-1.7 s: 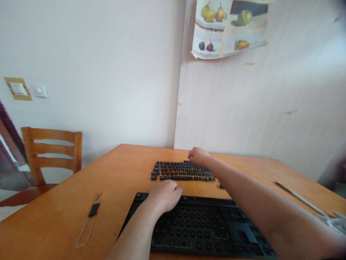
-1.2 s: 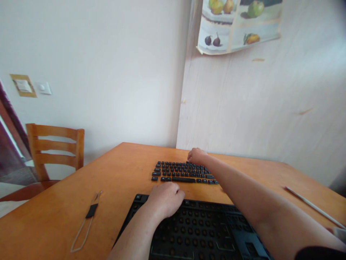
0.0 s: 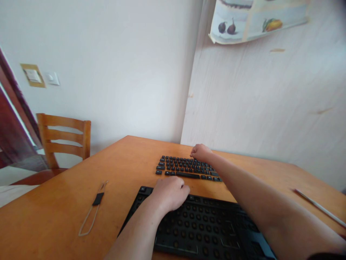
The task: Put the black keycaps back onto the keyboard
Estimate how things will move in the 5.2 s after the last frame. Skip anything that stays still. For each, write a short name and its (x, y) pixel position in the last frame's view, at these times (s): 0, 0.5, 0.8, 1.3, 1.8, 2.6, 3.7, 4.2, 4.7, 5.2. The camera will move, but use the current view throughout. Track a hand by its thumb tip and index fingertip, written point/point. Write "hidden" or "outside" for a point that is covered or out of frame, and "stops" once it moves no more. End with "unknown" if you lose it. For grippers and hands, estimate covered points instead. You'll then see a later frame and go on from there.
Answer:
black keycap: (191, 157) (198, 175) (200, 194) (199, 198) (198, 198) (196, 198) (195, 198) (195, 197) (200, 199) (200, 199)
left hand: (187, 186)/(183, 196) (186, 187)/(183, 194) (186, 187)/(183, 193) (186, 187)/(183, 193) (187, 188)/(184, 193) (192, 195)/(185, 198) (193, 196)/(185, 197) (194, 196)/(186, 197) (193, 194)/(185, 197) (196, 194)/(185, 198)
right hand: (192, 156)/(193, 157) (199, 175)/(200, 180) (204, 193)/(202, 197) (203, 197)/(200, 200) (201, 198)/(200, 202) (201, 197)/(200, 201) (201, 198)/(200, 201) (200, 198)/(201, 201) (206, 194)/(202, 200) (213, 195)/(214, 203)

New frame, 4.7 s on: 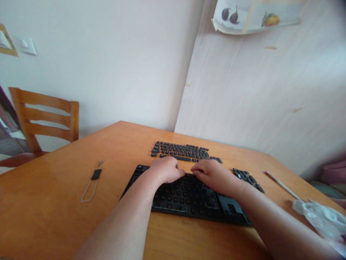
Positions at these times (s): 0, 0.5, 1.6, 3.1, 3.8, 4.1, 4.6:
left hand: (184, 172)/(177, 175) (187, 172)/(177, 176) (187, 173)/(177, 175) (178, 165)/(174, 173) stops
right hand: (196, 171)/(192, 177) (202, 172)/(202, 179) (201, 171)/(202, 179) (191, 143)/(191, 143) (187, 144)/(188, 142) stops

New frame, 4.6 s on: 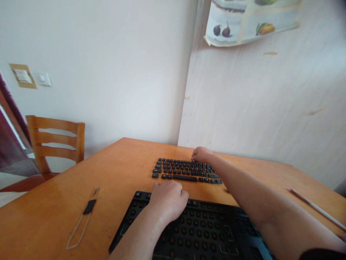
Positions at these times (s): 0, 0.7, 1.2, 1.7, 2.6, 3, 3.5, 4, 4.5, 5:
black keycap: (192, 159) (202, 174) (207, 200) (205, 203) stops
right hand: (193, 160)/(193, 159) (204, 176)/(204, 178) (211, 201)/(209, 203) (210, 204)/(207, 206) (209, 204)/(206, 204) (209, 205)/(207, 207) stops

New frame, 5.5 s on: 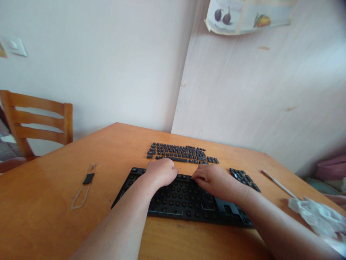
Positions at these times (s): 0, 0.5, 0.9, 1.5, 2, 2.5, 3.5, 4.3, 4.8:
black keycap: (187, 146) (187, 146) (187, 146) (187, 146) (187, 146) (188, 146) (189, 145) (197, 177) (196, 177)
right hand: (199, 180)/(193, 183) (200, 180)/(193, 183) (200, 177)/(195, 181) (202, 145)/(203, 150) (188, 144)/(189, 143) unknown

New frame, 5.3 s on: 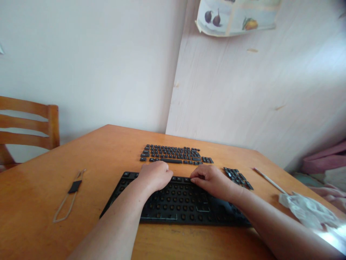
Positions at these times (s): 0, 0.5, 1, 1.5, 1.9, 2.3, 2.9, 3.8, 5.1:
right hand: (195, 180)/(192, 182) (194, 181)/(193, 183) (194, 180)/(192, 184) (196, 183)/(194, 188) (197, 180)/(195, 185) (202, 163)/(199, 167) (189, 147)/(189, 149) (184, 147)/(184, 145) (188, 148)/(188, 150)

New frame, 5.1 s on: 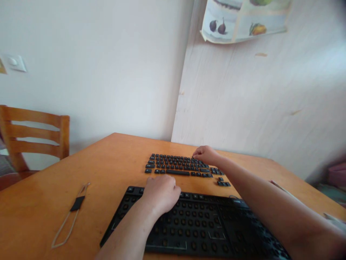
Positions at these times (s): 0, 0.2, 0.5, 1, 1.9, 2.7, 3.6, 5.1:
black keycap: (194, 157) (198, 166) (206, 190) (207, 197) (207, 197) (208, 196) stops
left hand: (175, 186)/(172, 194) (175, 186)/(172, 194) (176, 186)/(172, 193) (176, 186)/(172, 194) (175, 186)/(172, 194) (175, 186)/(171, 195) (175, 183)/(169, 193) (204, 187)/(196, 190)
right hand: (195, 157)/(195, 160) (201, 167)/(200, 169) (209, 190)/(206, 192) (210, 197)/(208, 199) (209, 197)/(208, 200) (212, 197)/(207, 200) (251, 185)/(255, 196) (260, 214)/(273, 230)

